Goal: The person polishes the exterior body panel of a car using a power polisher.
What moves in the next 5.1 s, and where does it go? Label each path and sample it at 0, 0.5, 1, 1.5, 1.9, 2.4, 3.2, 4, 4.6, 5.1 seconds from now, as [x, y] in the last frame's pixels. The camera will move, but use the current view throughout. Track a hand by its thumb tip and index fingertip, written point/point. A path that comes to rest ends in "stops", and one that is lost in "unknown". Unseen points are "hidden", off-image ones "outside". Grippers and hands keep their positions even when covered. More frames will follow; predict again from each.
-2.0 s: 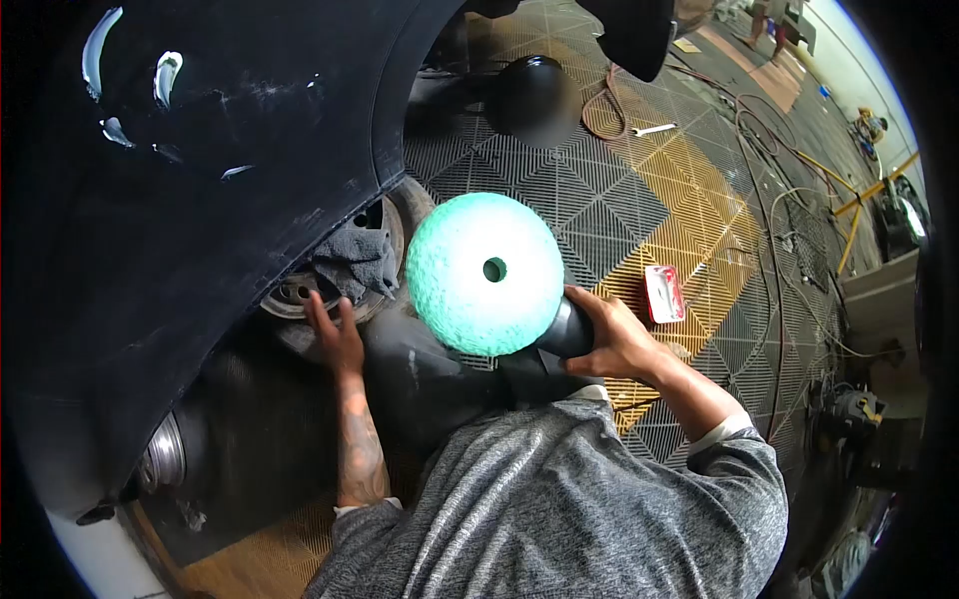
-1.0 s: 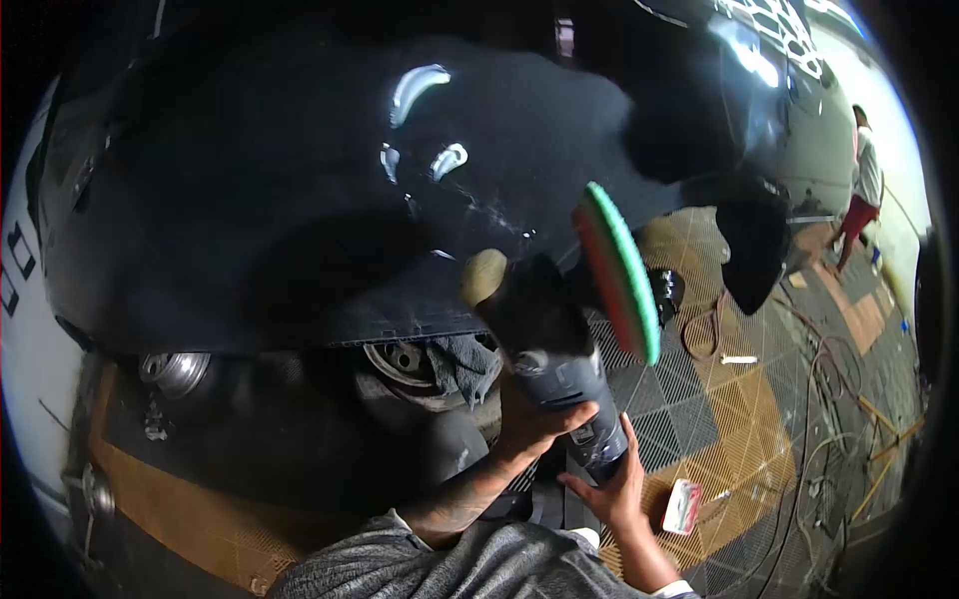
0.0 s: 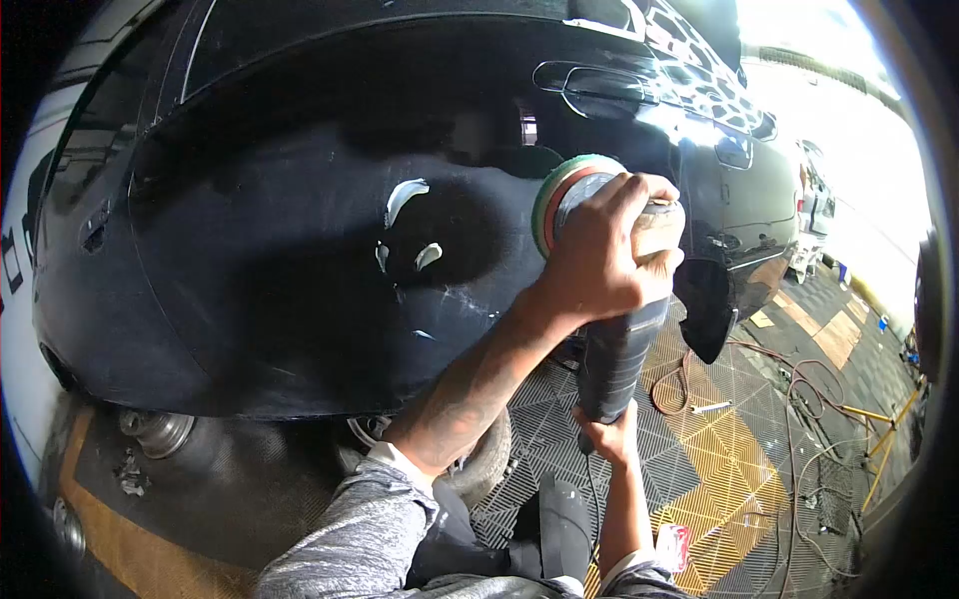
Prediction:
power polisher with green foam pad: [626, 292] [539, 268] [625, 298] [550, 314] [579, 311] [577, 293] [549, 301] [571, 297] [626, 273] [565, 270]
left hand: [671, 254]/[670, 195] [561, 187]/[566, 168] [669, 239]/[668, 231] [563, 251]/[561, 236] [608, 247]/[612, 237] [601, 209]/[607, 200] [548, 220]/[560, 209] [578, 226]/[578, 208] [667, 201]/[664, 198] [575, 179]/[582, 175]
right hand: [576, 413]/[588, 396] [523, 395]/[533, 375] [570, 412]/[579, 401] [553, 421]/[572, 382] [564, 423]/[568, 413] [557, 415]/[567, 406] [566, 419]/[573, 401] [604, 404]/[602, 384] [605, 402]/[606, 394] [580, 397]/[579, 371]

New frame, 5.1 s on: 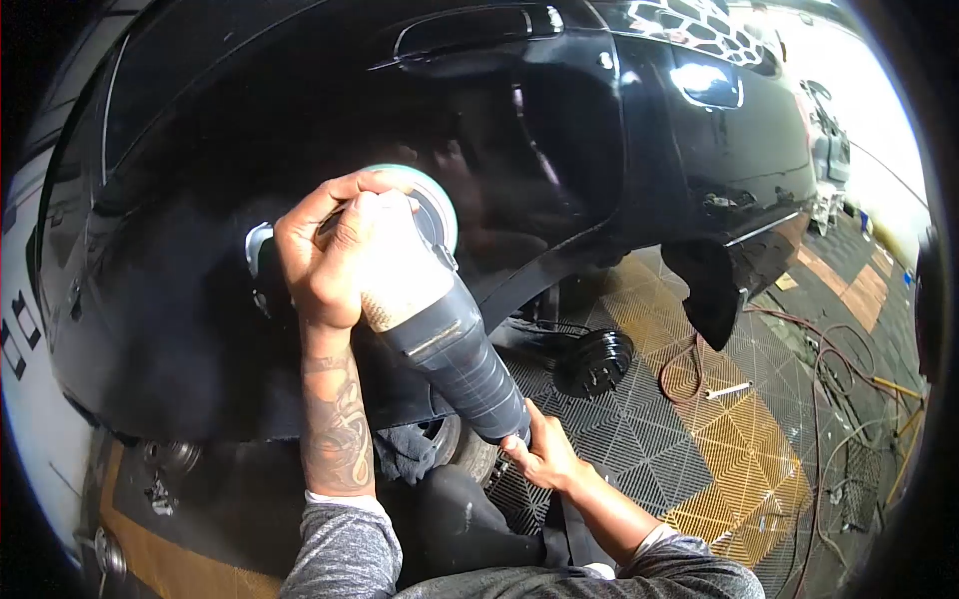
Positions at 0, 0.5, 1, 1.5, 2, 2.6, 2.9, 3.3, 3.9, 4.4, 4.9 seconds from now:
power polisher with green foam pad: [424, 307] [584, 281] [626, 266] [596, 290] [658, 230] [706, 150] [662, 163] [693, 138] [683, 150] [664, 164] [677, 173]
left hand: [359, 201]/[388, 183] [602, 174]/[607, 167] [644, 180]/[605, 116] [624, 357]/[614, 322] [695, 307]/[673, 279] [743, 195]/[726, 178] [709, 214]/[693, 187] [734, 179]/[717, 170] [727, 188]/[710, 176] [694, 210]/[675, 194] [710, 223]/[701, 211]
right hand: [493, 445]/[506, 405] [574, 438]/[580, 425] [585, 418]/[598, 402] [639, 430]/[596, 420] [627, 407]/[639, 390] [684, 328]/[693, 330] [664, 344]/[677, 340] [676, 314]/[682, 318] [681, 350]/[681, 328] [631, 349]/[637, 339] [660, 362]/[666, 352]

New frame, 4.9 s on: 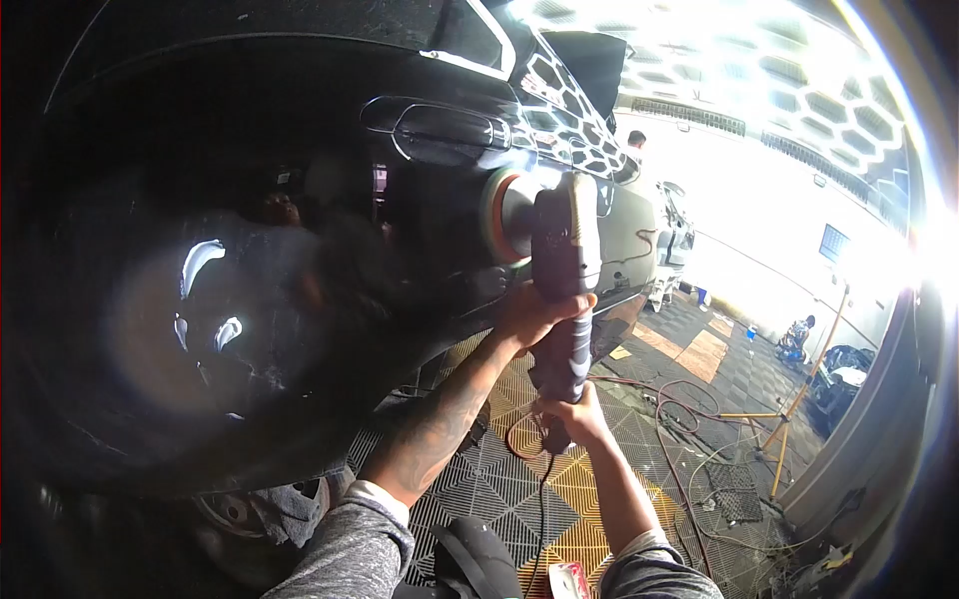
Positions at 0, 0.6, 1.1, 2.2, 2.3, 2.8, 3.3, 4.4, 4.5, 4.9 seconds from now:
power polisher with green foam pad: [562, 267] [558, 252] [563, 253] [250, 401] [248, 390] [428, 344] [575, 253] [593, 223] [593, 220] [587, 225]
left hand: [589, 300]/[577, 293] [594, 290]/[592, 278] [599, 291]/[596, 283] [288, 481]/[302, 407] [280, 471]/[299, 397] [463, 438]/[451, 360] [603, 287]/[598, 277] [621, 250]/[622, 248] [621, 245]/[623, 243] [617, 252]/[619, 251]
right hand: [540, 403]/[543, 396] [569, 397]/[570, 386] [564, 397]/[565, 392] [347, 545]/[343, 494] [341, 536]/[338, 488] [439, 506]/[442, 485] [563, 376]/[570, 379] [596, 356]/[599, 356] [593, 354]/[598, 356] [595, 365]/[601, 368]

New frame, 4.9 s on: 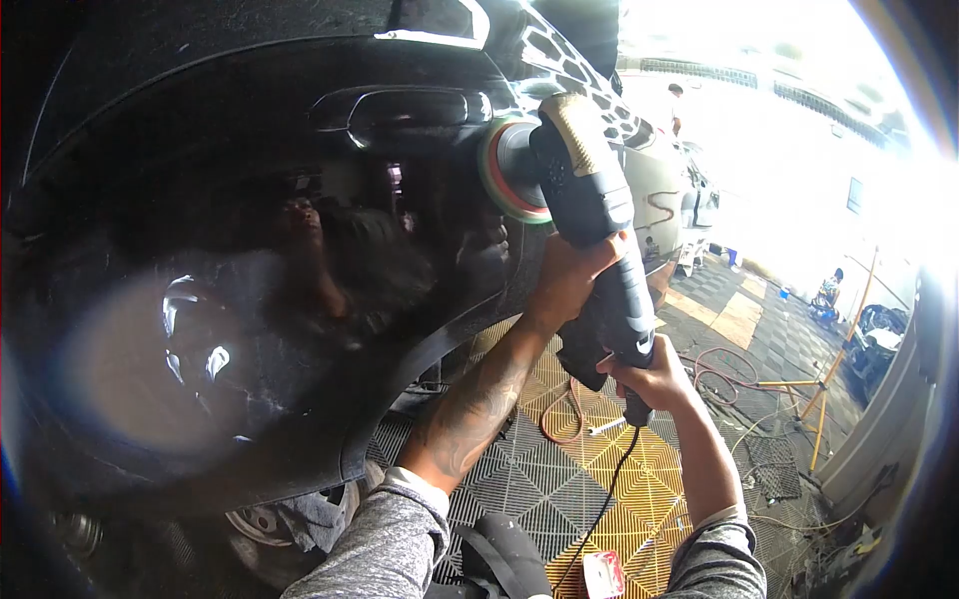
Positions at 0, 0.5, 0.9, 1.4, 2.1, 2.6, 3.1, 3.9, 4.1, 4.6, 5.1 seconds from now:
power polisher with green foam pad: [584, 207] [565, 219] [555, 224] [559, 216] [569, 216] [565, 215] [557, 221] [573, 231] [587, 212] [589, 192] [588, 192]
left hand: [620, 237]/[624, 234] [609, 253]/[604, 243] [599, 262]/[595, 244] [603, 251]/[601, 242] [610, 248]/[608, 237] [609, 245]/[606, 237] [603, 256]/[599, 246] [612, 267]/[608, 254] [622, 243]/[621, 235] [622, 221]/[624, 211] [621, 223]/[624, 216]
right hand: [608, 365]/[615, 365] [600, 385]/[605, 379] [597, 392]/[596, 376] [599, 381]/[602, 374] [603, 375]/[607, 371] [603, 376]/[606, 367] [591, 386]/[593, 375] [596, 386]/[601, 370] [608, 366]/[611, 361] [613, 350]/[617, 351] [617, 349]/[620, 348]

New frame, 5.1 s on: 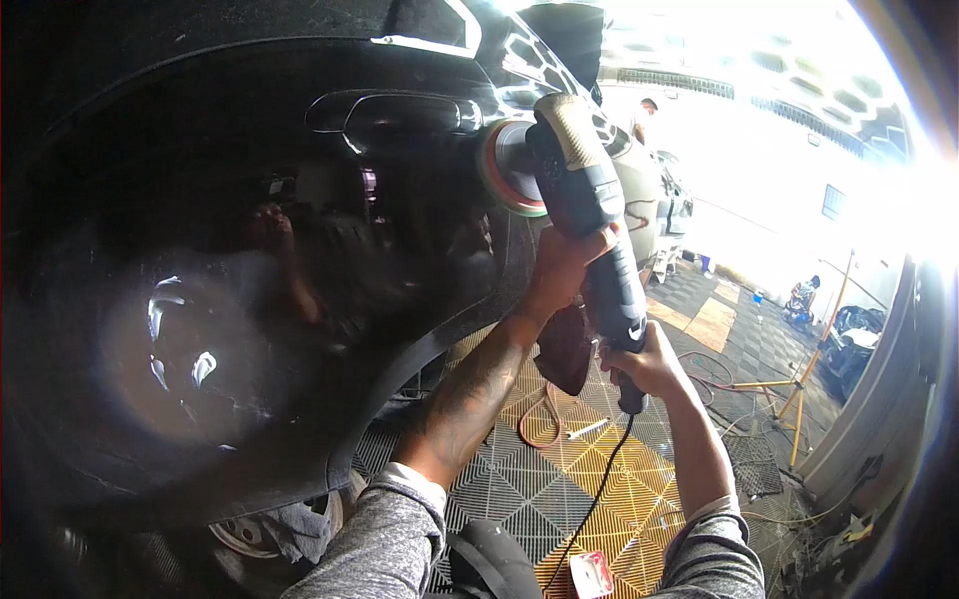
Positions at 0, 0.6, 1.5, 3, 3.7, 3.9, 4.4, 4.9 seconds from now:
power polisher with green foam pad: [578, 201] [564, 230] [544, 253] [500, 279] [512, 256] [509, 255] [509, 259] [522, 262]
left hand: [611, 230]/[612, 223] [610, 265]/[606, 254] [583, 292]/[581, 274] [563, 306]/[534, 314] [598, 290]/[539, 292] [601, 288]/[540, 289] [597, 289]/[543, 291] [607, 283]/[559, 287]
right hand: [604, 351]/[606, 350] [598, 386]/[598, 378] [566, 407]/[566, 399] [518, 366]/[510, 339] [598, 306]/[562, 269] [604, 303]/[561, 263] [608, 306]/[559, 256] [611, 312]/[572, 266]

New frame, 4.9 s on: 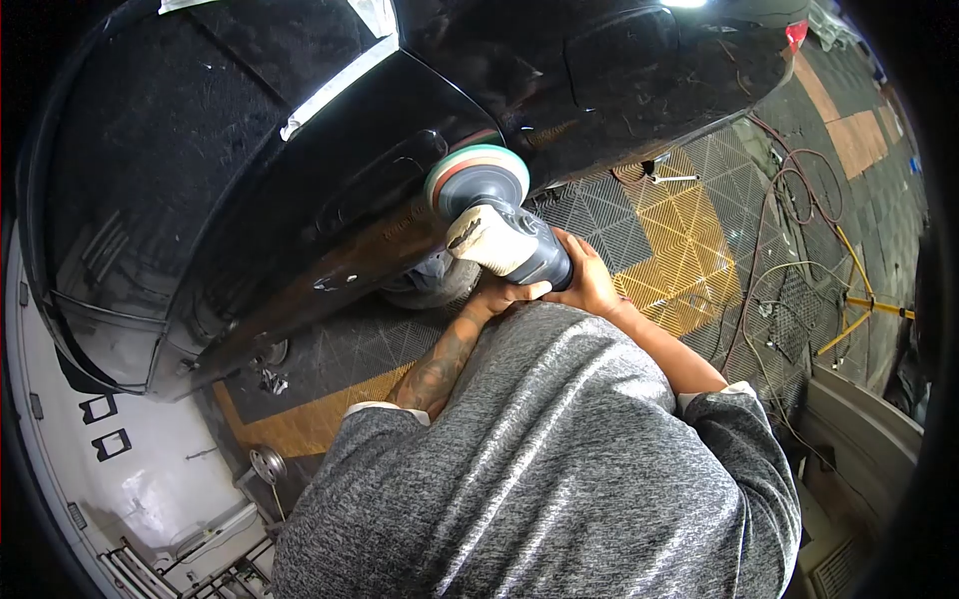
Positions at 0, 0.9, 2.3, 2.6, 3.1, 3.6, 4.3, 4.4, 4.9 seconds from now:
power polisher with green foam pad: [502, 237] [486, 244] [515, 221] [502, 235] [483, 248] [477, 248] [491, 241] [481, 245] [471, 247]
left hand: [541, 289]/[535, 245] [532, 294]/[522, 247] [547, 284]/[544, 229] [544, 289]/[542, 244] [530, 294]/[522, 251] [527, 293]/[518, 250] [536, 290]/[529, 247] [531, 292]/[528, 250] [523, 293]/[515, 249]
right hand: [543, 299]/[552, 228] [534, 303]/[536, 231] [547, 290]/[565, 220] [544, 299]/[552, 228] [534, 303]/[530, 236] [531, 303]/[527, 236] [537, 298]/[539, 229] [534, 298]/[534, 230] [526, 301]/[525, 231]

